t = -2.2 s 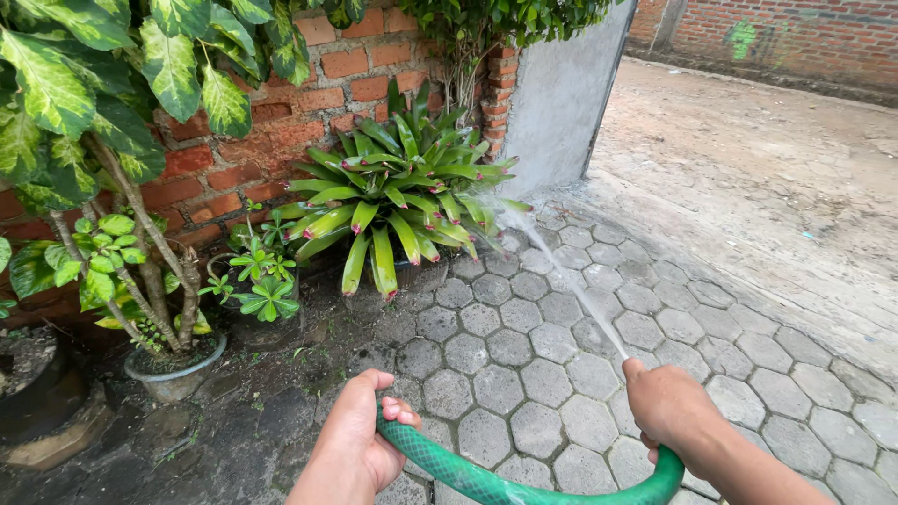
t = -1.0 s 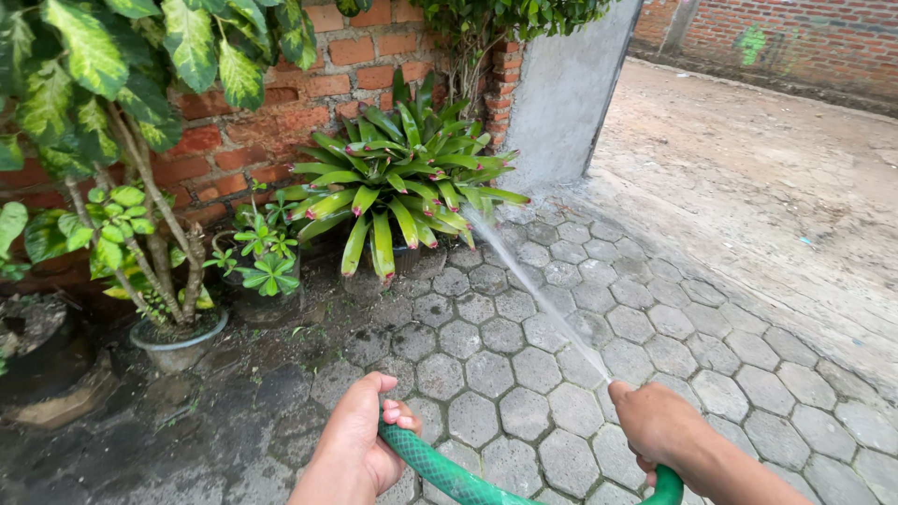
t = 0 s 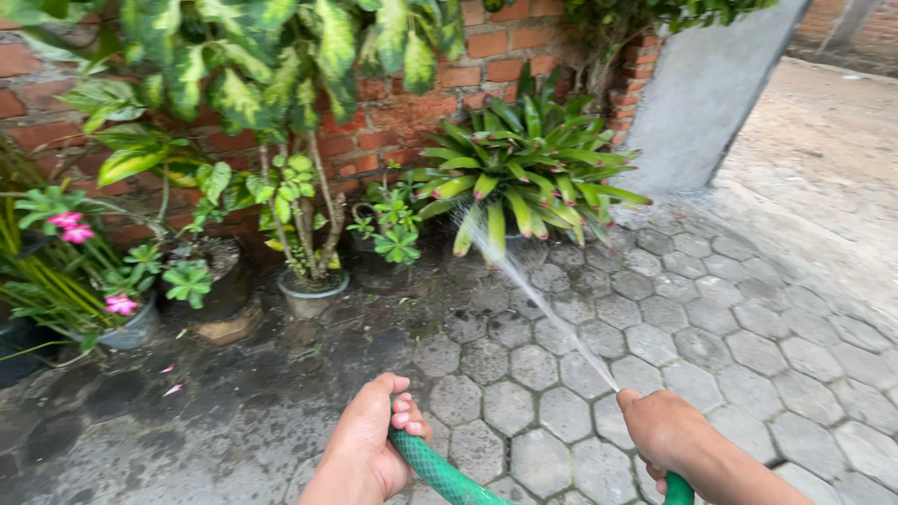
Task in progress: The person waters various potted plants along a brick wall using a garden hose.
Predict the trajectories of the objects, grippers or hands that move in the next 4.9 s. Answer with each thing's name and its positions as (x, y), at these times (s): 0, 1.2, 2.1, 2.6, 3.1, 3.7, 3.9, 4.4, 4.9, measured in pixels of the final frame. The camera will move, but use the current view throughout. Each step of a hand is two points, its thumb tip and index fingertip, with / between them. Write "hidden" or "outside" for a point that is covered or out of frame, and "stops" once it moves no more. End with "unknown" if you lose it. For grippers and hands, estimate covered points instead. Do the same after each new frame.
green garden hose: (470, 494) (317, 488) (376, 472) (414, 449) (544, 426) (578, 378) (567, 369) (527, 354) (504, 336)
left hand: (402, 379)/(398, 391) (247, 366)/(240, 380) (296, 349)/(291, 364) (350, 335)/(339, 350) (472, 333)/(465, 344) (482, 289)/(478, 299) (476, 285)/(470, 295) (446, 269)/(439, 276) (431, 252)/(425, 258)
right hand: (623, 392)/(643, 445) (467, 377)/(471, 426) (516, 366)/(523, 417) (574, 369)/(578, 420) (683, 357)/(694, 401) (661, 323)/(667, 357) (649, 321)/(655, 355) (621, 323)/(618, 347) (600, 310)/(595, 330)

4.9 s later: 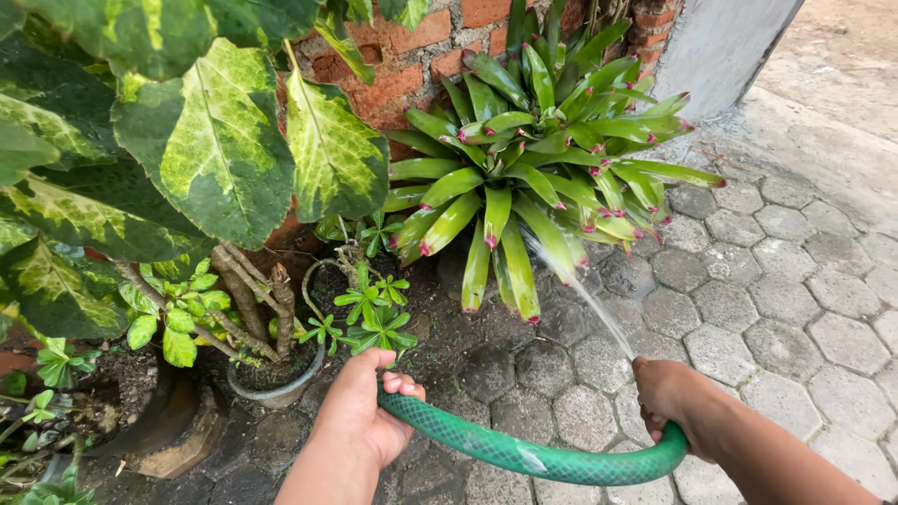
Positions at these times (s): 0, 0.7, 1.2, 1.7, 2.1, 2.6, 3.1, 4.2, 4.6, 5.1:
green garden hose: (530, 459) (545, 469) (563, 491) outside outside outside outside hidden hidden hidden
left hand: (390, 354)/(384, 366) (399, 364)/(391, 379) (405, 377)/(397, 396) (436, 403)/(429, 421) (438, 486)/outside outside outside unknown
right hand: (639, 360)/(643, 399) (648, 364)/(657, 405) (664, 357)/(668, 401) (727, 361)/(735, 418) (816, 393)/(816, 460) outside unknown

